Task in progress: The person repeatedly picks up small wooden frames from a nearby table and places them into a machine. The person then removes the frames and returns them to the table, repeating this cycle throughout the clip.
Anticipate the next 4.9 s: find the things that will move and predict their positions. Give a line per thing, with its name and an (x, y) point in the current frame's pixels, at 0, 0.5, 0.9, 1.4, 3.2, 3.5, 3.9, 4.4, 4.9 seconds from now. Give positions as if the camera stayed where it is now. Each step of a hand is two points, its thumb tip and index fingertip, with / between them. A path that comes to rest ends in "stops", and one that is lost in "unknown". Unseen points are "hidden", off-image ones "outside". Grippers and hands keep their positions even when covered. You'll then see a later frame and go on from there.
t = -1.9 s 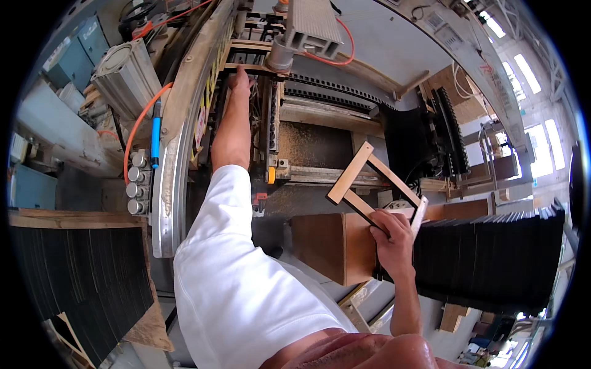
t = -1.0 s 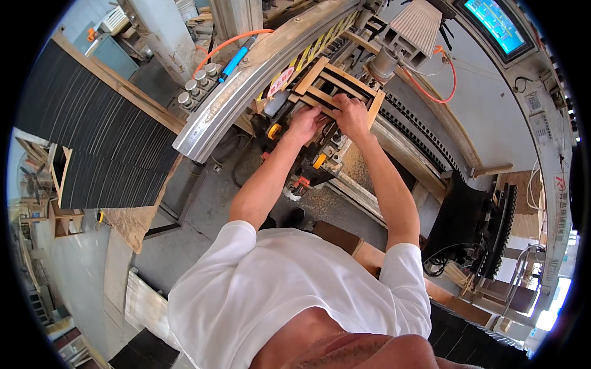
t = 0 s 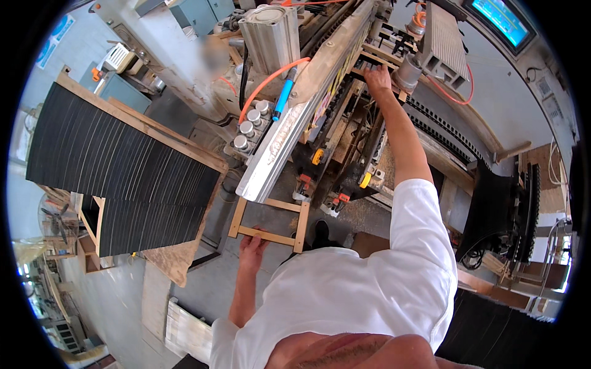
small wooden frame: (270, 221) (281, 218) (285, 215) (279, 221) (85, 218) (85, 220) (86, 225) stops
left hand: (257, 235)/(259, 229) (272, 227)/(272, 224) (278, 225)/(277, 221) (275, 229)/(274, 226) (105, 213)/(96, 203) (105, 214)/(95, 205) (94, 211)/(79, 201) (348, 191)/(351, 180) (375, 82)/(372, 91)
right hand: (374, 81)/(371, 73) (376, 72)/(371, 68) (375, 71)/(371, 67) (372, 71)/(367, 64) (316, 220)/(317, 213) (326, 235)/(326, 227) (437, 287)/(450, 278) unknown

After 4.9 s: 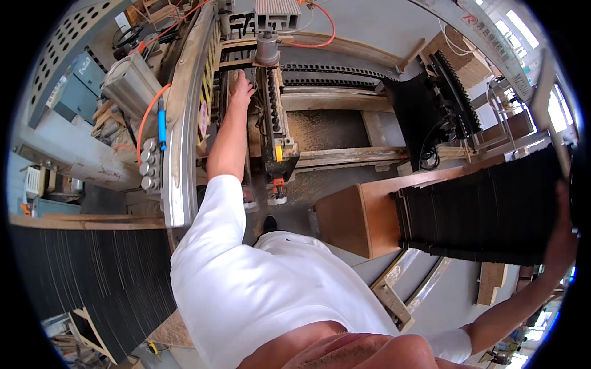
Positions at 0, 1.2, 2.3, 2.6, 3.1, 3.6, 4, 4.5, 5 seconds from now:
small wooden frame: (246, 55) (239, 112) (234, 212) (230, 227) (235, 227) (235, 230) (238, 240) (209, 268) outside
small wooden frame: (552, 120) (254, 102) (239, 53) (232, 60) (234, 54) (222, 62) (231, 54) (237, 47) hidden
left hand: (243, 71)/(246, 79) (245, 128)/(246, 124) (233, 235)/(231, 229) (233, 246)/(231, 242) (238, 245)/(235, 241) (238, 245)/(236, 242) (241, 248)/(238, 246) (217, 279)/(211, 276) outside
right hand: (552, 201)/(554, 179) (259, 120)/(258, 112) (240, 65)/(235, 61) (235, 65)/(230, 64) (236, 63)/(234, 63) (228, 71)/(225, 70) (234, 61)/(232, 59) (233, 59)/(229, 54) (228, 48)/(232, 43)

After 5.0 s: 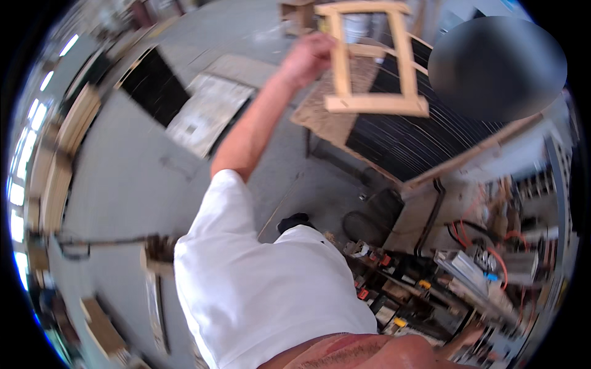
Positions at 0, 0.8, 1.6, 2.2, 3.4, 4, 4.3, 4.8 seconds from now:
small wooden frame: (374, 59) (411, 46) stops
small wooden frame: hidden hidden hidden hidden (473, 323) (466, 318) (454, 314) (443, 309)
small wooden frame: hidden hidden hidden hidden hidden outside (441, 343) (454, 320)
left hand: (329, 41)/(338, 40) (404, 52)/(401, 48) (406, 68)/(395, 47) (391, 97)/(394, 85) (442, 317)/(439, 318) (463, 310)/(458, 308) (443, 308)/(441, 309) (435, 301)/(435, 303)
right hand: (480, 315)/(480, 320) (393, 269)/(393, 271) (345, 260)/(347, 260) (368, 281)/(373, 281) unknown

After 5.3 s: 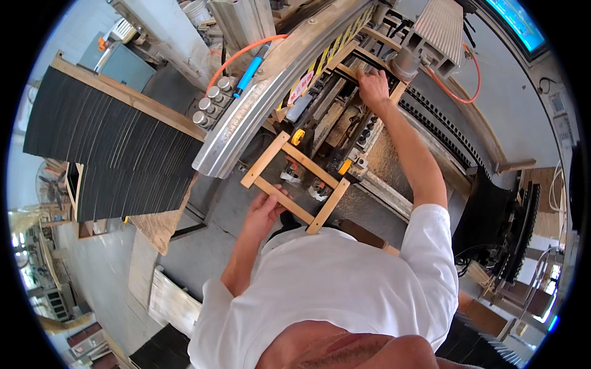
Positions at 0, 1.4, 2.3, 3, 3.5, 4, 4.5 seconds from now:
small wooden frame: (295, 183) (272, 192) (268, 203) (223, 227) (102, 274) (69, 191) (63, 190)
small wooden frame: (371, 71) hidden (383, 48) hidden hidden (386, 63) (386, 63)
left hand: (274, 195)/(280, 186) (257, 200)/(257, 197) (264, 206)/(264, 204) (227, 229)/(225, 225) (106, 275)/(105, 266) (64, 200)/(67, 194) (58, 192)/(59, 188)
right hand: (366, 86)/(363, 77) (368, 53)/(364, 50) (372, 52)/(367, 48) (374, 50)/(377, 47) (361, 73)/(362, 66) (286, 193)/(289, 187) (310, 215)/(312, 210)

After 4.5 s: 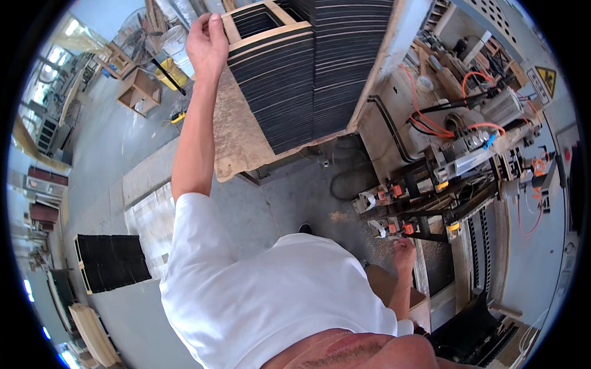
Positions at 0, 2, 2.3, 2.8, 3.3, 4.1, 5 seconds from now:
small wooden frame: (495, 175) (495, 175) (496, 171) (488, 171) (471, 183) (417, 210) (395, 200)
small wooden frame: hidden hidden (494, 306) (482, 281) (467, 185) (477, 176) (491, 158)
left hand: (225, 17)/(219, 16) (490, 164)/(485, 166) (487, 170)/(482, 171) (484, 172)/(478, 172) (462, 190)/(466, 188) (397, 210)/(400, 208) (378, 206)/(378, 203)

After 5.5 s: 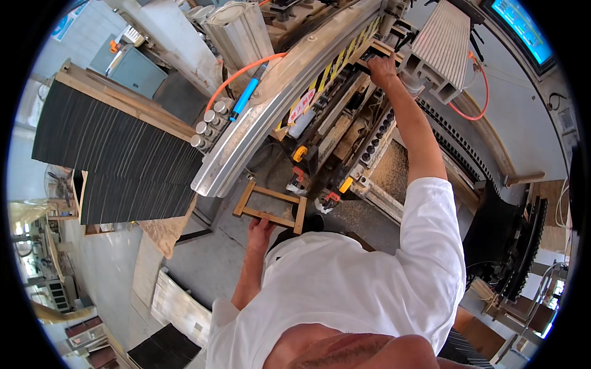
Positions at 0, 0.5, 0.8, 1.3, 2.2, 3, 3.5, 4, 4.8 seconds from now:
small wooden frame: (271, 207) (263, 208) (220, 218) (73, 217) (74, 185) stops
small wooden frame: (377, 58) (394, 61) (394, 62) (399, 64) (399, 64) (399, 64) (399, 64) (394, 65) (361, 117)
small wooden frame: hidden hidden hidden hidden hidden hidden (450, 346) (452, 280) (377, 122)
left hand: (266, 215)/(268, 211) (259, 217)/(260, 213) (219, 232)/(219, 223) (71, 229)/(73, 220) (174, 220)/(179, 219) (341, 170)/(345, 171) (383, 77)/(385, 88) (388, 67)/(386, 75) (355, 137)/(360, 131)
right hand: (383, 70)/(380, 69) (390, 69)/(388, 67) (389, 67)/(387, 64) (355, 69)/(359, 62) (428, 349)/(439, 352) unknown

